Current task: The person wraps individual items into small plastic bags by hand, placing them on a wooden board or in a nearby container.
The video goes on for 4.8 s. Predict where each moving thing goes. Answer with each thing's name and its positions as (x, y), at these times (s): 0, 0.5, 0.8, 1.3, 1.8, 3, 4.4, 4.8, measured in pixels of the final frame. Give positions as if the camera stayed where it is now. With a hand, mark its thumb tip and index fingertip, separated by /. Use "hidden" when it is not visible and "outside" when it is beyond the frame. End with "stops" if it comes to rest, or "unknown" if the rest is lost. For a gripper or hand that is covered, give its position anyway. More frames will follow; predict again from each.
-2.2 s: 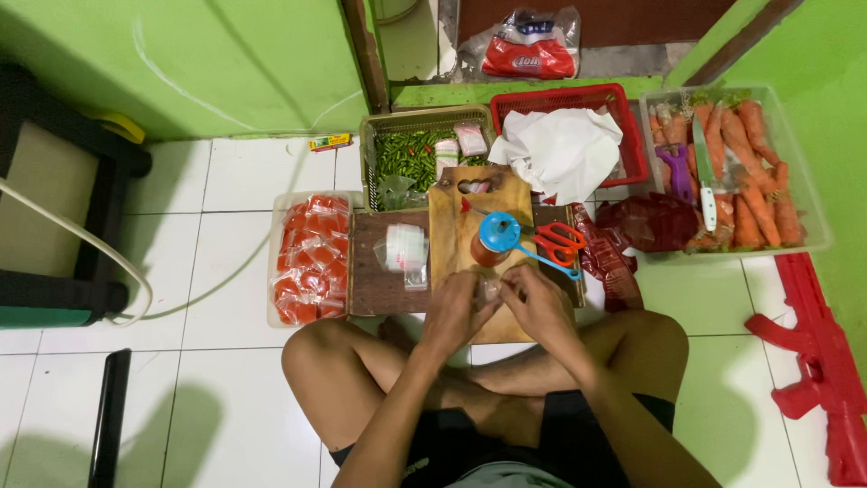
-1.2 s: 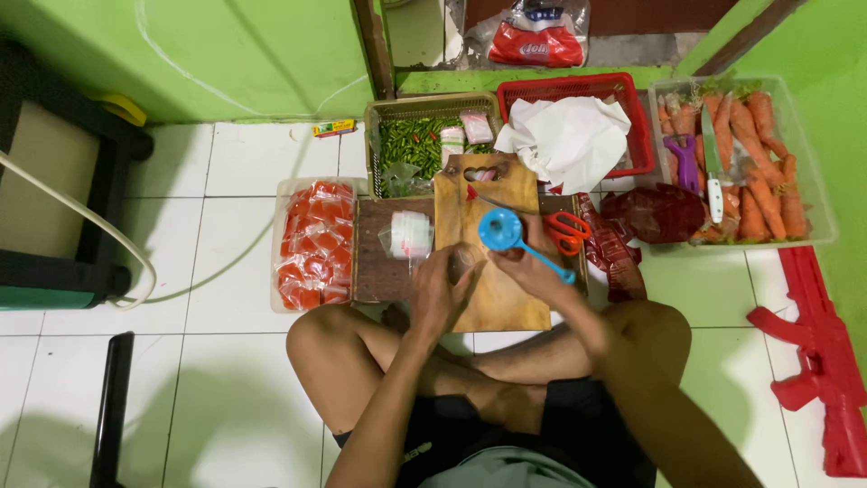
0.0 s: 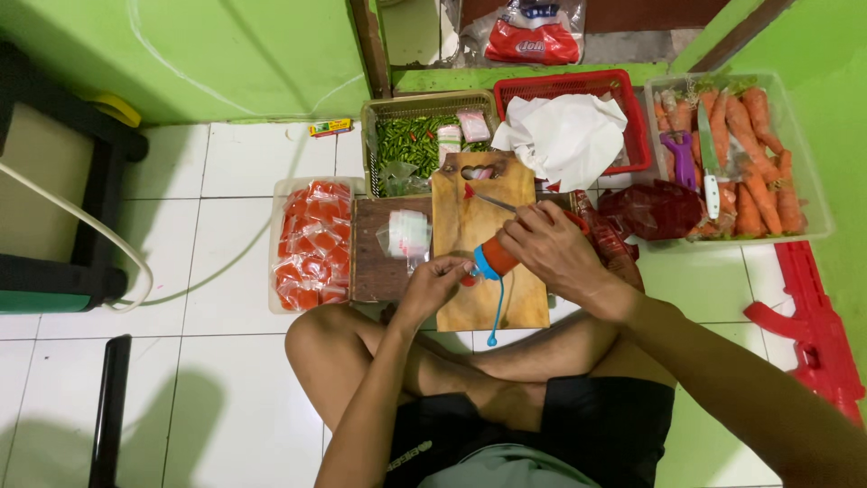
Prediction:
red sauce squeeze bottle with blue cap: (500, 255) (504, 226) (499, 227) stops
small clear plastic bag: (467, 272) (449, 266) (462, 269) (484, 278) (483, 280) hidden hidden hidden
small clear plastic bag: hidden hidden hidden hidden hidden (471, 271) (500, 284) (494, 283)
left hand: (472, 261)/(477, 259) (437, 251)/(440, 251) (465, 275)/(455, 251) (485, 277)/(481, 260) (480, 273)/(486, 277) (467, 273)/(464, 268) (500, 289)/(497, 287) (503, 299)/(495, 266)
right hand: (523, 235)/(509, 236) (501, 265)/(518, 216) (483, 251)/(512, 217) (488, 268)/(489, 260) (484, 281)/(487, 270) (481, 266)/(482, 280) (507, 281)/(500, 281) (501, 284)/(508, 282)

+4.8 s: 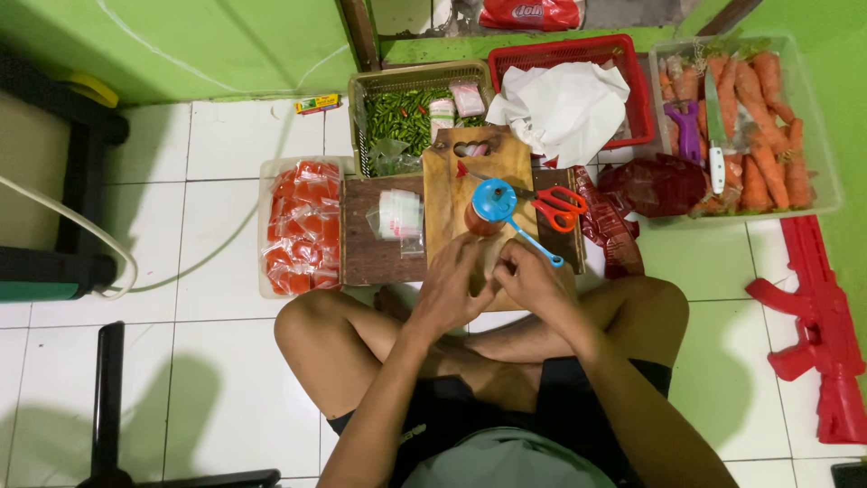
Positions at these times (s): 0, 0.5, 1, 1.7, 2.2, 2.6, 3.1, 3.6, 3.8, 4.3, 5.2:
red sauce squeeze bottle with blue cap: (489, 207) (489, 207) (490, 207) (496, 221) (491, 231) (492, 242) (490, 245) (491, 244) (501, 222) (493, 203) (490, 204)
small clear plastic bag: (486, 266) (478, 265) (452, 245) (447, 236) (456, 250) (454, 261) (452, 264) (454, 264) (445, 255) (451, 238) (454, 242)
left hand: (495, 283)/(487, 248) (486, 271)/(482, 256) (461, 254)/(447, 230) (453, 250)/(440, 227) (468, 257)/(456, 235) (462, 254)/(465, 249) (461, 251)/(467, 251) (462, 248)/(466, 250) (434, 241)/(438, 244) (450, 240)/(440, 222) (442, 235)/(452, 231)
right hand: (494, 267)/(501, 264) (477, 271)/(481, 266) (470, 236)/(503, 200) (519, 229)/(498, 202) (522, 227)/(494, 208) (524, 233)/(500, 222) (518, 234)/(504, 228) (520, 236)/(503, 229) (521, 238)/(509, 202) (477, 239)/(488, 224) (503, 241)/(509, 238)

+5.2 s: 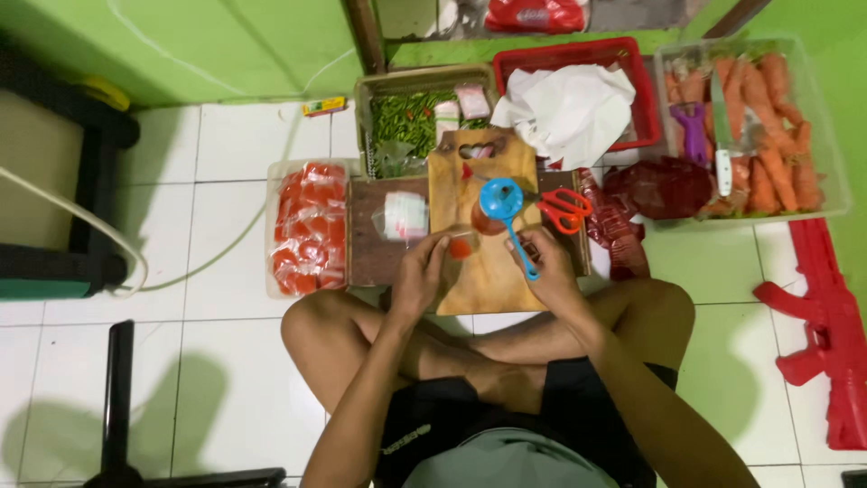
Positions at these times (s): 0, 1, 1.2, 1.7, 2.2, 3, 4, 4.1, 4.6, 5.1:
small clear plastic bag: (459, 245) (354, 238) (328, 223) hidden hidden hidden hidden hidden hidden hidden
small clear plastic bag: hidden (407, 243) (411, 251) (403, 244) (472, 252) (489, 263) (473, 249) stops
small piece of white tissue: hidden hidden hidden hidden hidden hidden (531, 131) (527, 132) (538, 131) (504, 157)
left hand: (447, 239)/(457, 234) (335, 236)/(341, 232) (336, 225)/(312, 211) (389, 257)/(387, 244) (475, 255)/(475, 248) (493, 270)/(488, 258) (515, 144)/(518, 137) (520, 140)/(522, 135) (537, 127)/(536, 116) (506, 145)/(502, 138)
right hand: (508, 245)/(514, 242) (399, 232)/(411, 228) (417, 262)/(412, 249) (411, 253)/(414, 248) (476, 256)/(469, 243) (490, 267)/(489, 262) (549, 160)/(543, 139) (543, 157)/(536, 142) (540, 132)/(540, 131) (507, 151)/(514, 153)

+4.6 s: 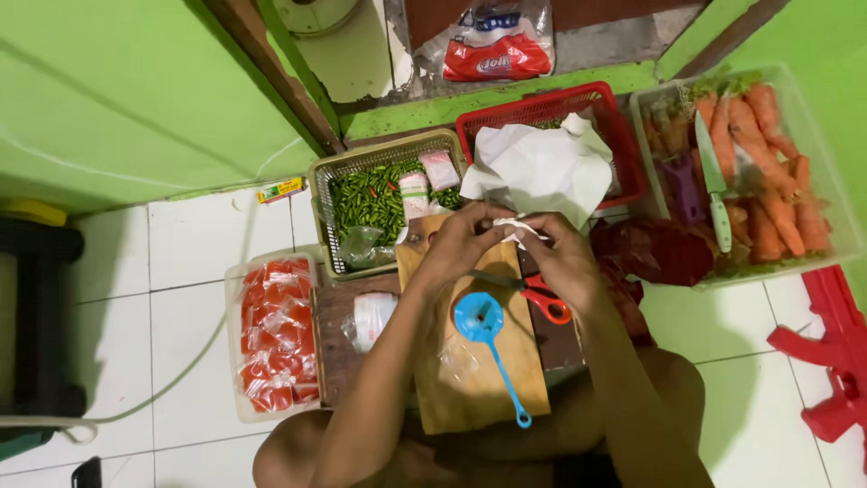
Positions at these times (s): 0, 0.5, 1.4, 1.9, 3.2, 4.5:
small piece of white tissue: (516, 229) (481, 253) (439, 355) (442, 364) hidden hidden
left hand: (514, 229)/(512, 213) (481, 249)/(476, 238) (441, 366)/(423, 340) (438, 361)/(436, 360) (429, 315)/(437, 309) (468, 386)/(452, 369)
right hand: (518, 230)/(519, 224) (484, 243)/(493, 241) (452, 364)/(444, 354) (447, 383)/(433, 349) (507, 343)/(508, 339) (473, 373)/(475, 362)

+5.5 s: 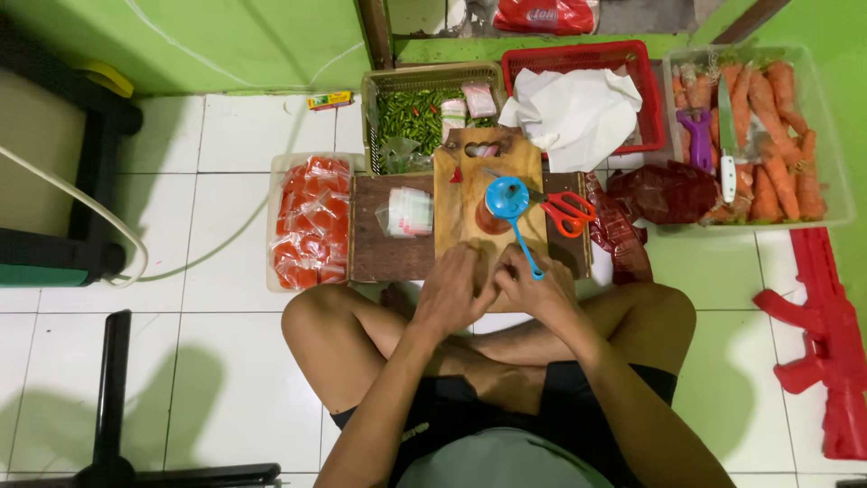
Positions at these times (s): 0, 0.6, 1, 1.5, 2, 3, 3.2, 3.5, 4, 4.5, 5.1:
red sauce squeeze bottle with blue cap: (503, 205) (503, 205) (499, 206) (547, 166) (484, 238) (489, 245) (499, 228) (504, 203) stops
small clear plastic bag: (489, 274) (485, 264) (454, 251) (447, 244) (461, 254) (460, 265) (452, 259) (459, 250) (484, 257) (482, 261) (438, 249)
left hand: (493, 280)/(481, 262) (491, 268)/(485, 253) (468, 258)/(453, 235) (454, 254)/(441, 231) (477, 269)/(468, 242) (462, 253)/(468, 251) (450, 244)/(455, 239) (461, 251)/(454, 235) (494, 260)/(487, 237) (478, 255)/(487, 250) (423, 244)/(431, 240)
right hand: (499, 267)/(509, 268) (484, 270)/(487, 265) (483, 242)/(510, 215) (549, 188)/(562, 140) (513, 219)/(491, 213) (520, 218)/(504, 229) (522, 223)/(504, 216) (479, 229)/(510, 187) (489, 251)/(494, 244) (482, 258)/(487, 252) (444, 246)/(455, 243)

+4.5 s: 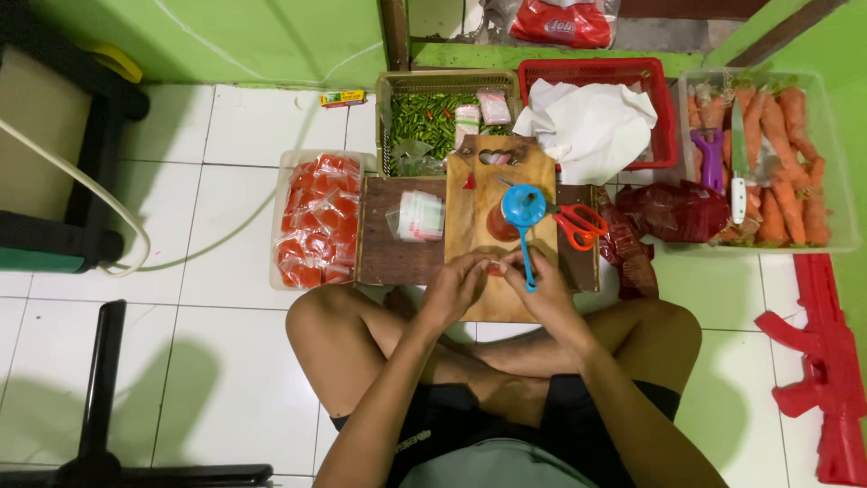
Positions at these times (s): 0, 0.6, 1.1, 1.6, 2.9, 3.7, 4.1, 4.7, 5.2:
small clear plastic bag: (494, 267) (450, 253) (356, 215) hidden hidden hidden hidden hidden hidden
small clear plastic bag: hidden hidden (420, 230) (478, 264) (513, 276) (508, 276) (504, 277) stops
left hand: (491, 261)/(501, 257) (437, 247)/(444, 243) (382, 232)/(358, 211) (474, 269)/(471, 266) (507, 276)/(500, 275) (519, 293)/(512, 266) (511, 289)/(512, 268) (512, 276)/(506, 263) (512, 287)/(514, 248)
right hand: (495, 265)/(500, 258) (456, 250)/(467, 248) (424, 231)/(422, 224) (485, 265)/(488, 232) (518, 289)/(529, 273) (523, 281)/(526, 270) (507, 283)/(515, 273) (506, 279)/(508, 271) (508, 275)/(509, 269)

